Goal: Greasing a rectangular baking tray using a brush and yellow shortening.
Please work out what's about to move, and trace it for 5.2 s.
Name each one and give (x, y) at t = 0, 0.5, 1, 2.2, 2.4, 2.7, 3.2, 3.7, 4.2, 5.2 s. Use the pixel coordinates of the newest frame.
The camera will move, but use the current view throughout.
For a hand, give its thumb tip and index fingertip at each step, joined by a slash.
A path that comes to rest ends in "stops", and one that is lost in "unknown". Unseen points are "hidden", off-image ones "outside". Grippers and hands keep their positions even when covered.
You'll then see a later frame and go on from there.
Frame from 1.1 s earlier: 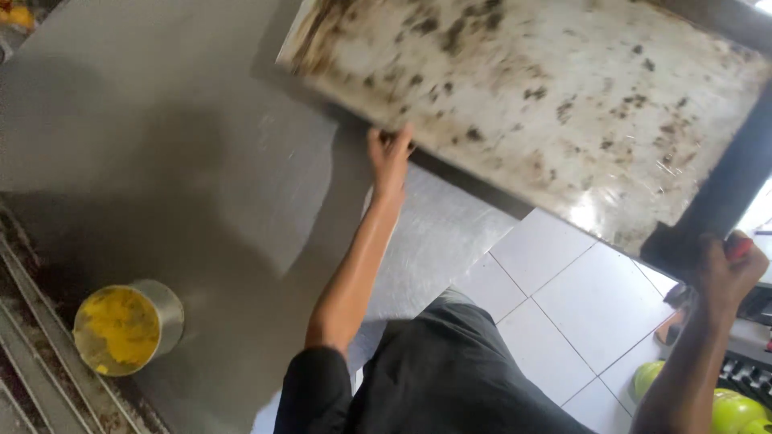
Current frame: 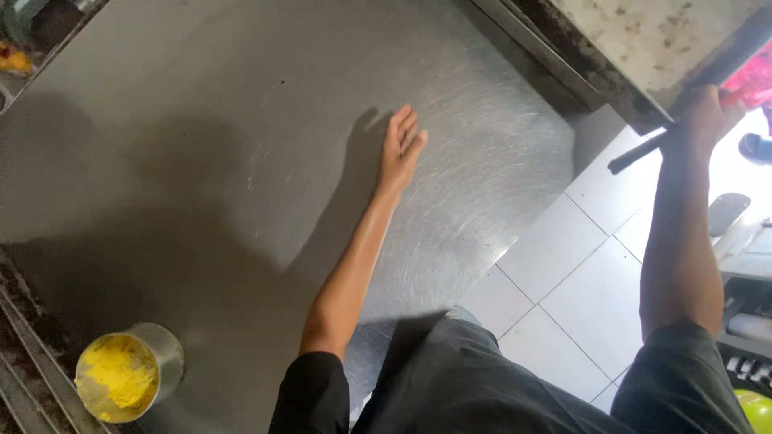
stained greased baking tray: (657, 46) (583, 28) (478, 2) hidden hidden hidden hidden hidden hidden hidden
red-handled pastry brush: (727, 96) (655, 98) (563, 100) outside outside stops
left hand: (425, 133)/(411, 106) (400, 213)/(388, 183) (255, 342)/(241, 321) outside outside outside outside outside outside outside

